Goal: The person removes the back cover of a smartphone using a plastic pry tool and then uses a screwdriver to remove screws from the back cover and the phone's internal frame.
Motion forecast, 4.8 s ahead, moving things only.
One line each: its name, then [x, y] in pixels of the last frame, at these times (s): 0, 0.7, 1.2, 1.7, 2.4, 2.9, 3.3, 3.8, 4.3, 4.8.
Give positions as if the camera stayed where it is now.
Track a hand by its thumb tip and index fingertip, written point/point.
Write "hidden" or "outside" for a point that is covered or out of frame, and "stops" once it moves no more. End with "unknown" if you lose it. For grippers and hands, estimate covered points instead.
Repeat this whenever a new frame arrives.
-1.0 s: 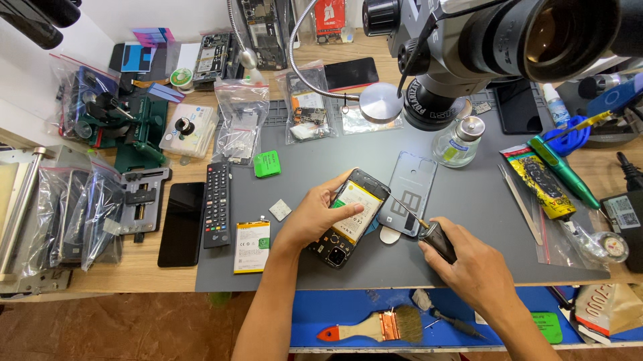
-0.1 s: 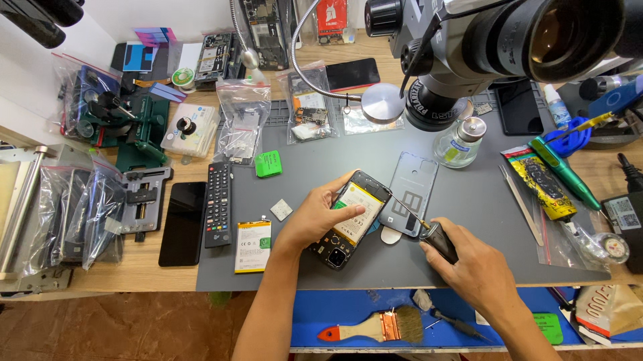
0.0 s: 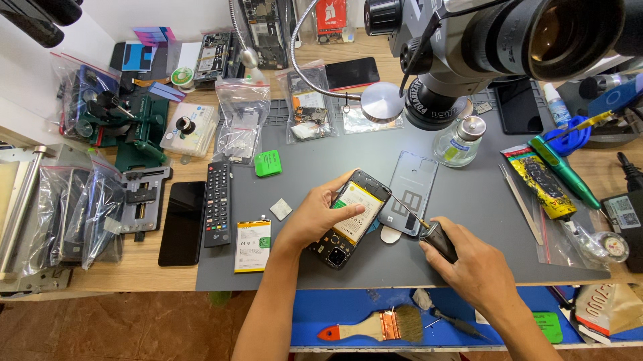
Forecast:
black-handled electric screwdriver: [435, 237] [434, 240] [432, 241] [432, 242] [432, 242] [432, 243] [432, 243] [429, 244] [428, 247] [422, 255]
left hand: [363, 209]/[362, 170] [358, 199]/[358, 171] [360, 202]/[359, 172] [360, 204]/[356, 170] [360, 204]/[354, 169] [360, 204]/[355, 170] [360, 204]/[359, 172] [361, 203]/[360, 171] [358, 200]/[358, 170] [356, 198]/[355, 170]
right hand: [426, 249]/[433, 223] [427, 254]/[431, 226] [425, 256]/[429, 227] [425, 256]/[429, 228] [425, 256]/[429, 226] [424, 257]/[429, 229] [425, 257]/[428, 229] [423, 260]/[425, 231] [422, 263]/[422, 236] [418, 269]/[418, 239]

